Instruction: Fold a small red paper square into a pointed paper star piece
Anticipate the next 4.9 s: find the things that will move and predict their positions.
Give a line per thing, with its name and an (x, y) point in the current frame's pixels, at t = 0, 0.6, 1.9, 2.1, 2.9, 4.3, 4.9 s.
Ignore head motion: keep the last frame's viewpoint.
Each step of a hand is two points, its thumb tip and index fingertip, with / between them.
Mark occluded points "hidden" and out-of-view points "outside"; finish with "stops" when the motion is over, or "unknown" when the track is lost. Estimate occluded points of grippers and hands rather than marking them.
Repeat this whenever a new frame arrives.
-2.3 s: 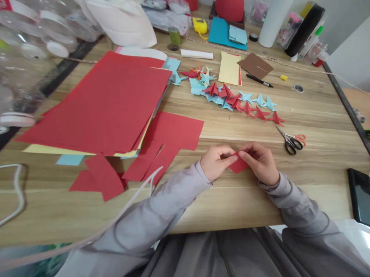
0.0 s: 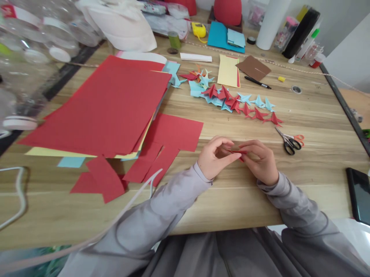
small red paper square: (237, 153) (245, 161) (231, 134) (231, 135) (231, 134) (233, 136) (235, 135)
left hand: (240, 154)/(234, 146) (239, 160)/(243, 156) (233, 143)/(234, 138) (230, 142)/(233, 137) (235, 144)/(233, 137) (235, 145)/(231, 129) (236, 138)/(232, 146)
right hand: (240, 154)/(238, 154) (244, 145)/(243, 145) (236, 148)/(239, 150) (235, 151)/(236, 145) (237, 145)/(242, 138) (239, 142)/(240, 146) (241, 141)/(242, 144)

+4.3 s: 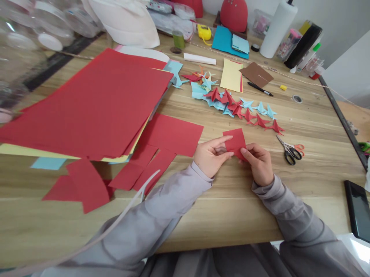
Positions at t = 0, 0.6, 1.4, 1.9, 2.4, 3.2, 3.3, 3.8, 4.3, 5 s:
small red paper square: (235, 143) (237, 142) (238, 144) (237, 144) (232, 149) (230, 148) (230, 148) (228, 147) (229, 145) (228, 138)
left hand: (237, 153)/(233, 135) (239, 146)/(234, 153) (241, 151)/(233, 158) (241, 157)/(238, 155) (235, 158)/(232, 167) (233, 154)/(230, 165) (233, 153)/(229, 164) (242, 162)/(236, 164) (241, 156)/(234, 158) (235, 147)/(219, 154)
right hand: (241, 149)/(241, 153) (243, 148)/(244, 152) (243, 149)/(243, 152) (243, 149)/(243, 152) (239, 154)/(241, 157) (236, 157)/(247, 163) (239, 156)/(247, 163) (238, 158)/(239, 163) (235, 156)/(236, 158) (236, 154)/(244, 161)

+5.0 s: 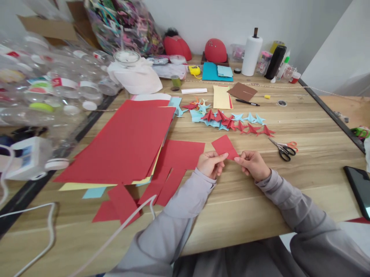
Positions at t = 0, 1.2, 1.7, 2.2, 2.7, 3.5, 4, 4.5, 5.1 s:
small red paper square: (225, 148) (231, 153) (232, 154) (230, 152) (224, 147) (227, 153) (226, 150) (228, 149) (232, 157)
left hand: (231, 153)/(220, 162) (235, 157)/(229, 166) (238, 160)/(232, 164) (237, 158)/(231, 161) (230, 153)/(224, 160) (237, 161)/(234, 163) (233, 156)/(223, 169) (224, 156)/(220, 152) (231, 161)/(235, 163)
right hand: (233, 159)/(242, 165) (236, 158)/(238, 163) (231, 165)/(233, 166) (232, 164)/(236, 164) (238, 156)/(245, 161) (236, 162)/(247, 163) (242, 153)/(245, 160) (242, 150)/(246, 160) (237, 162)/(233, 161)

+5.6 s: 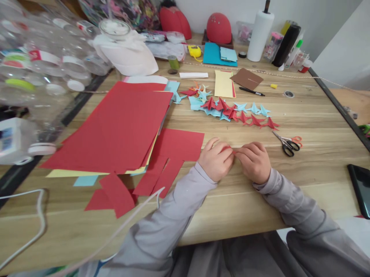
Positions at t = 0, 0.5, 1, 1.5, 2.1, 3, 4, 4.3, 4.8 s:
left hand: (234, 156)/(233, 157) (231, 155)/(233, 154) (229, 155)/(232, 157) (224, 152)/(228, 153) (224, 150)/(227, 143) (232, 148)/(228, 148) (240, 154)/(237, 156) (240, 154)/(236, 157) (240, 157)/(236, 158)
right hand: (241, 156)/(234, 157) (242, 155)/(235, 155) (241, 155)/(237, 157) (247, 149)/(244, 147) (244, 151)/(241, 151) (237, 155)/(235, 156) (238, 151)/(238, 151) stops

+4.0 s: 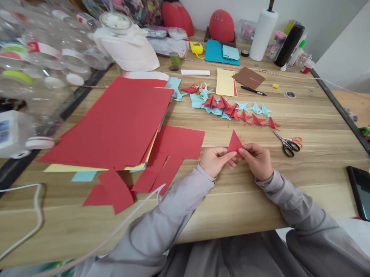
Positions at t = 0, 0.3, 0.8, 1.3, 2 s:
left hand: (240, 153)/(237, 155) (240, 153)/(236, 156) (241, 156)/(237, 157) (239, 153)/(236, 157) (241, 155)/(236, 162)

